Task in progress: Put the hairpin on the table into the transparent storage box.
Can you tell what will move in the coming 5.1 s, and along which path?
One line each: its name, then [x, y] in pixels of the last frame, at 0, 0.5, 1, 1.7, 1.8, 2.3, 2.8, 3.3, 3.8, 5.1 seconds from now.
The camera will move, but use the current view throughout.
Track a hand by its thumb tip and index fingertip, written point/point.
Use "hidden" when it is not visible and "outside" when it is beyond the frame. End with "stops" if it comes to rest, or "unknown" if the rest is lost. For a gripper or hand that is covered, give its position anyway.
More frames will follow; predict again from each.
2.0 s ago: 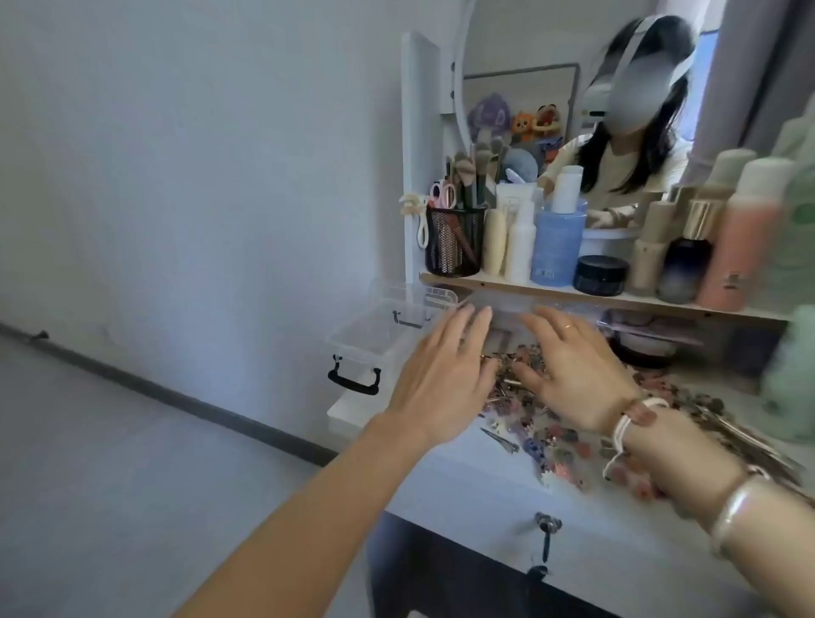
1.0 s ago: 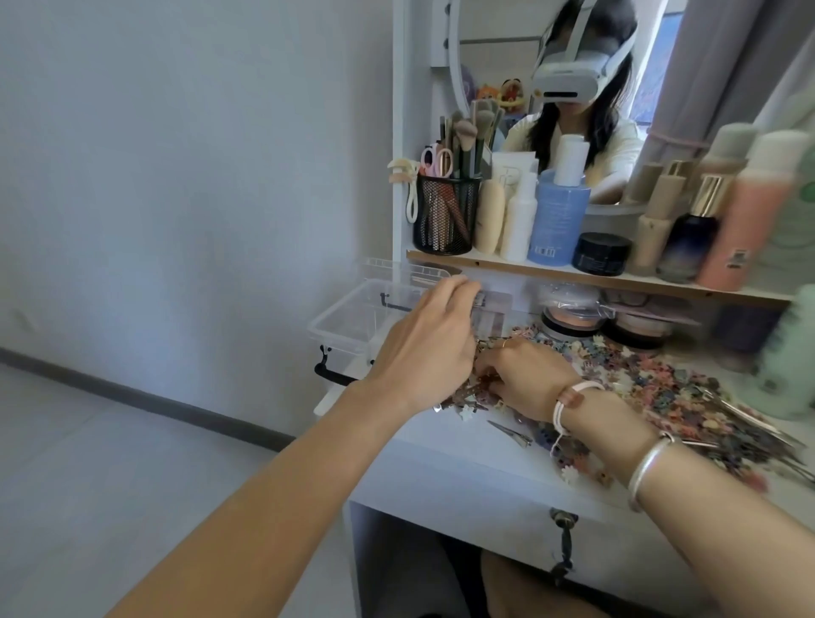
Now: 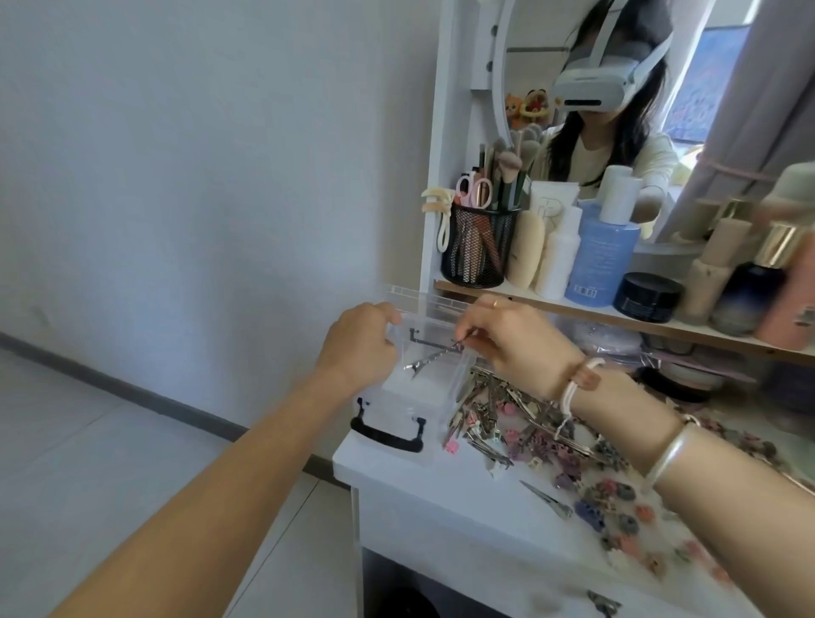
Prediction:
small silver hairpin: [420, 366] [426, 396] [426, 396] hidden hidden hidden hidden hidden hidden hidden
small gold hairpin: hidden [519, 423] [504, 373] [422, 394] [422, 394] [422, 394] [422, 394] hidden hidden hidden
small metal hairpin: hidden hidden hidden hidden [486, 427] [493, 331] hidden hidden hidden hidden
small metal hairpin: hidden hidden hidden hidden hidden hidden hidden [477, 444] [491, 417] hidden
hairpin with pink ornament: [452, 445] [452, 445] [452, 445] [452, 445] [452, 445] [452, 445] [452, 445] [452, 445] [452, 445] [480, 452]
left hand: [377, 339]/[396, 315] [383, 345]/[399, 322] [382, 348]/[402, 326] [370, 343]/[393, 326] [373, 343]/[395, 326] [390, 343]/[408, 330] [373, 346]/[395, 330] [372, 349]/[397, 333] [375, 350]/[400, 333] [387, 345]/[405, 332]
right hand: [465, 333]/[449, 333] [526, 427]/[508, 408] [519, 368]/[508, 369] [501, 427]/[468, 402] [509, 422]/[478, 413] [491, 332]/[489, 327] [468, 432]/[461, 396] [481, 425]/[473, 423] [496, 407]/[479, 407] [483, 449]/[462, 444]

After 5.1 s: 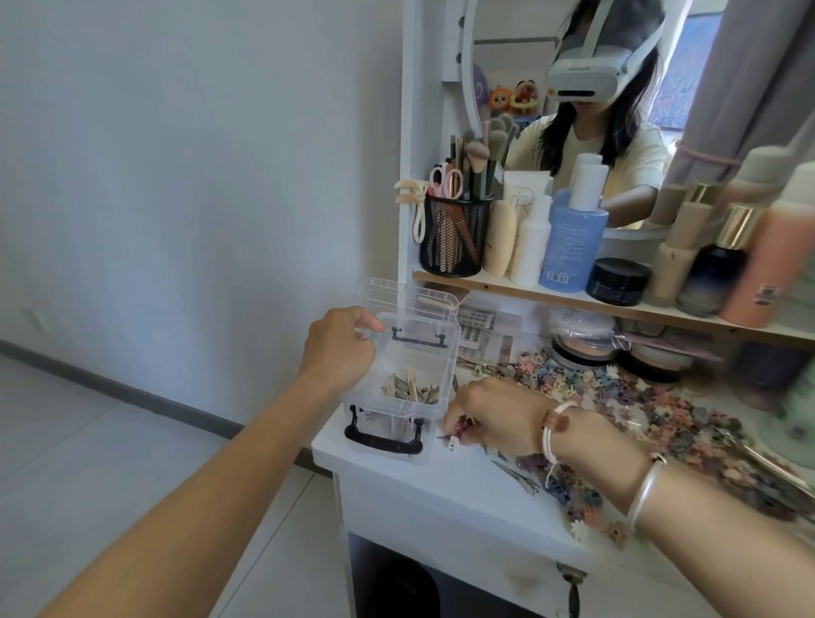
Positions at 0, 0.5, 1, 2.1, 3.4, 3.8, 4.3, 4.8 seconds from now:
transparent storage box with black latches: [402, 377] [404, 377] [404, 378] [397, 374] [410, 379] [411, 379] [412, 379] [422, 382]
hairpin with pink ornament: [452, 435] [453, 347] hidden hidden hidden hidden hidden hidden
small metal hairpin: hidden hidden hidden hidden [482, 398] [477, 394] [480, 317] hidden
left hand: [363, 334]/[381, 321] [358, 339]/[381, 324] [358, 340]/[382, 326] [351, 334]/[374, 320] [364, 338]/[387, 324] [363, 339]/[387, 327] [365, 340]/[388, 327] [373, 342]/[400, 328]
right hand: [458, 432]/[438, 429] [457, 333]/[445, 338] [460, 373]/[462, 376] [457, 357]/[464, 350] [462, 325]/[459, 331] [495, 399]/[485, 396] [492, 312]/[485, 312] [474, 339]/[469, 334]

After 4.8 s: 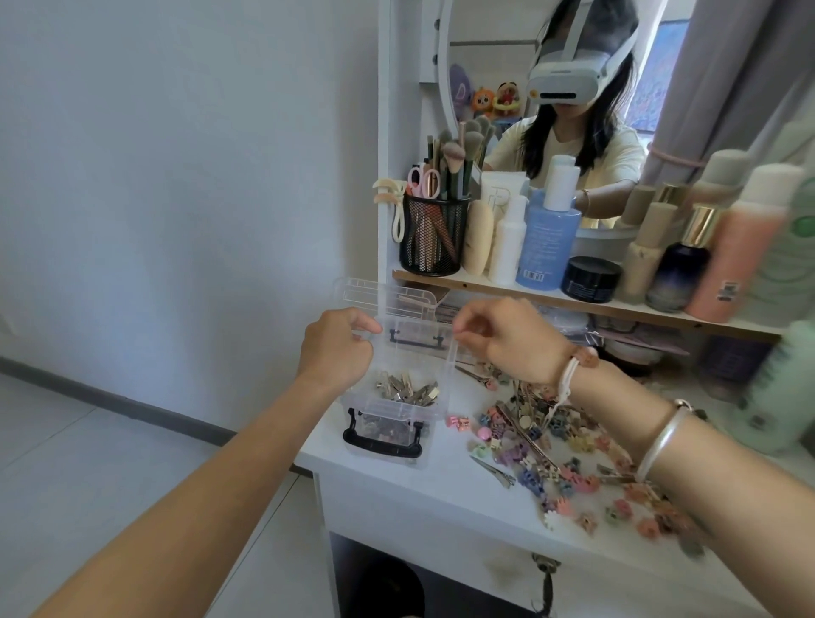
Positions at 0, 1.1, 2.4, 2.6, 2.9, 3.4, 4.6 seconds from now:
transparent storage box with black latches: [401, 380] [408, 382] [413, 390] [414, 390] [421, 389] [432, 394] [407, 381]
left hand: [352, 341]/[379, 327] [364, 344]/[388, 331] [374, 352]/[397, 336] [373, 352]/[397, 337] [378, 350]/[401, 338] [386, 355]/[412, 341] [359, 344]/[386, 329]
right hand: [451, 336]/[447, 332] [454, 346]/[450, 332] [403, 354]/[401, 328] [439, 344]/[430, 336] [521, 483]/[489, 430] [510, 471]/[476, 446] [470, 405]/[456, 395]

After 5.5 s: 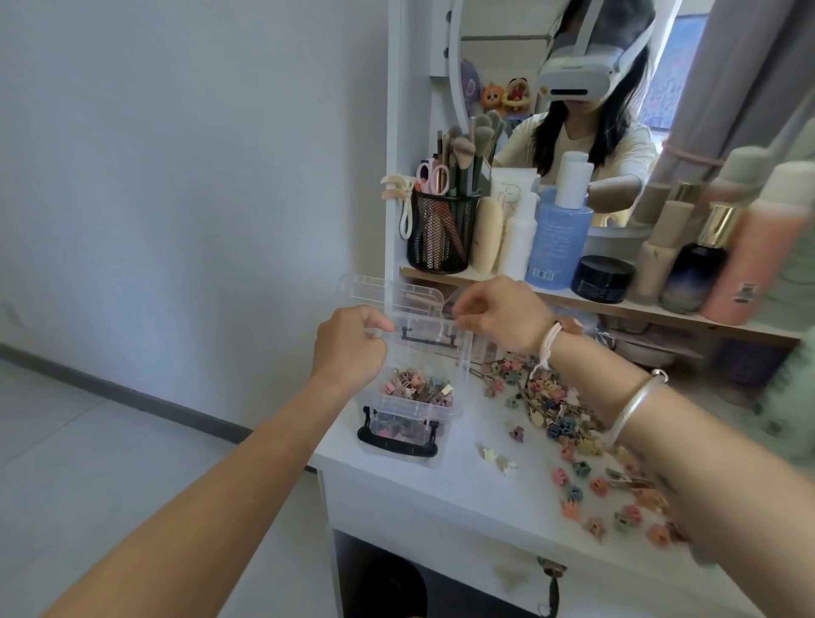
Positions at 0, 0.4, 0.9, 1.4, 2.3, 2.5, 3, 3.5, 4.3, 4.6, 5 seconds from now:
transparent storage box with black latches: [414, 381] [410, 380] [414, 379] [428, 381] [436, 382] stops
hairpin with cream ornament: hidden hidden [492, 375] [492, 375] [460, 319] hidden hidden hidden hidden hidden hidden
small metal hairpin: hidden hidden hidden hidden hidden hidden [513, 396] [471, 327] hidden hidden hidden
long silver hairpin: hidden hidden hidden hidden hidden hidden hidden hidden hidden [512, 403] [526, 326]
left hand: [370, 340]/[394, 327] [366, 340]/[392, 326] [370, 339]/[396, 325] [384, 341]/[408, 327] [394, 342]/[420, 332] stops
right hand: [452, 315]/[447, 312] [469, 387]/[464, 365] [482, 315]/[477, 316] [498, 358]/[488, 347] [460, 329]/[449, 323] [497, 326]/[491, 322] [520, 395]/[506, 402] [463, 316]/[459, 310] [506, 396]/[501, 385] [522, 399]/[501, 404] [552, 338]/[528, 333]

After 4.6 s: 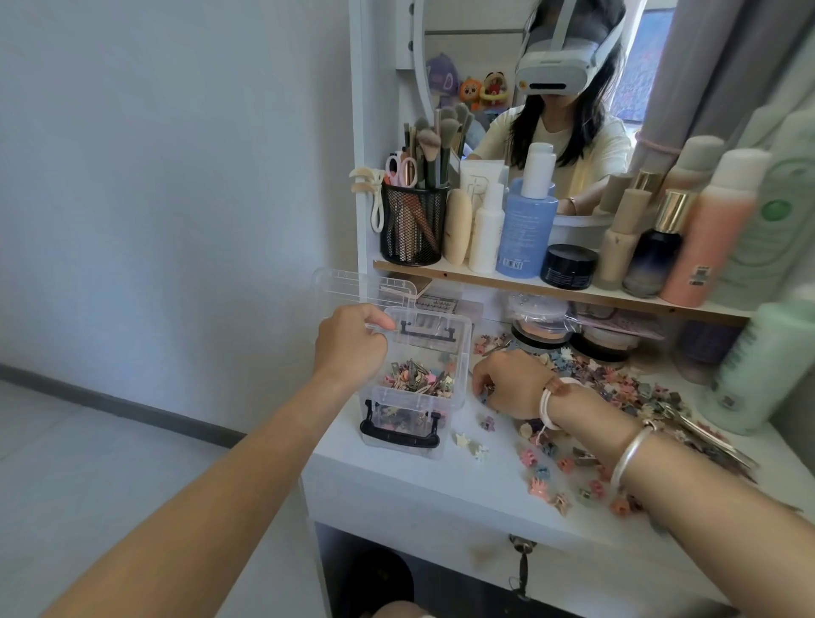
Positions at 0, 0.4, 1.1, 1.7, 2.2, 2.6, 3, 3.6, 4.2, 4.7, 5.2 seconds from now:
transparent storage box with black latches: [414, 375] [412, 375] [374, 372] [374, 370] [370, 370] [354, 367] [355, 368] [407, 377] [413, 378] [412, 381] [424, 387]
long silver hairpin: [485, 390] [495, 314] hidden hidden hidden hidden hidden hidden hidden hidden hidden
left hand: [372, 337]/[398, 325] [371, 337]/[397, 325] [324, 336]/[348, 322] [325, 332]/[349, 319] [321, 334]/[346, 318] [303, 334]/[329, 315] [306, 332]/[332, 318] [363, 339]/[387, 328] [370, 341]/[396, 331] [368, 343]/[394, 337] [379, 348]/[406, 342]
right hand: [494, 385]/[475, 391] [520, 324]/[498, 321] [479, 373]/[445, 345] [461, 374]/[446, 374] [417, 315]/[409, 314] [422, 337]/[406, 332] [424, 354]/[421, 363] [484, 322]/[472, 323] [487, 384]/[487, 396] [476, 416]/[464, 411] [464, 336]/[461, 338]

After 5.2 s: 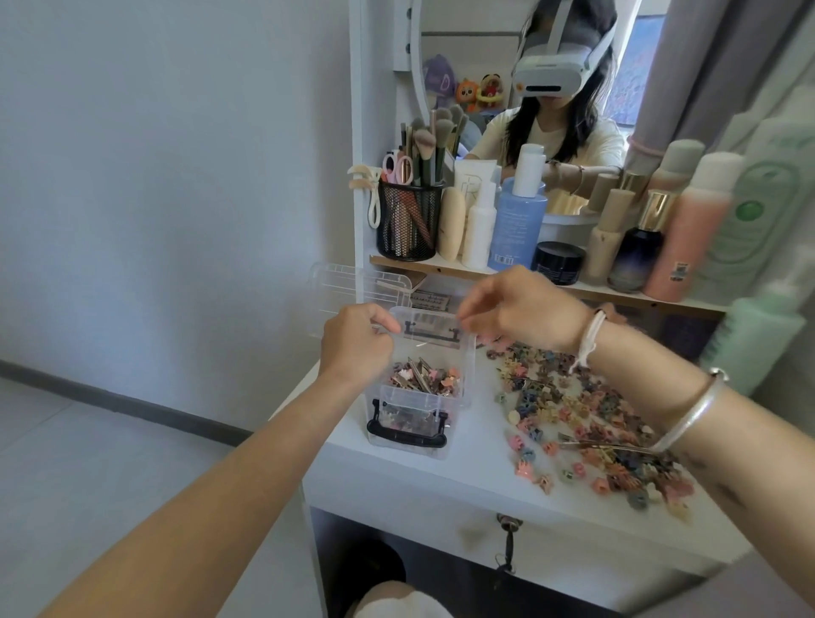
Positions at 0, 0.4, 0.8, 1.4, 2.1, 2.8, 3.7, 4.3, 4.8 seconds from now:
transparent storage box with black latches: [418, 375] [421, 377] [422, 376] [424, 375] [420, 369] [410, 359] [417, 362] [417, 364] [406, 356]
cream flower hair clip: hidden hidden [500, 412] [500, 412] [456, 319] hidden hidden hidden hidden
left hand: [375, 338]/[401, 332] [377, 338]/[404, 333] [378, 338]/[404, 334] [379, 336]/[407, 331] [378, 331]/[404, 325] [367, 323]/[393, 316] [376, 326]/[402, 319] [375, 326]/[400, 319] [363, 321]/[386, 312]
right hand: [456, 326]/[453, 328] [508, 480]/[476, 431] [502, 401]/[491, 399] [508, 425]/[484, 387] [451, 324]/[437, 320] [498, 380]/[484, 374] [521, 376]/[498, 380] [454, 309]/[441, 303] [457, 359]/[456, 323]

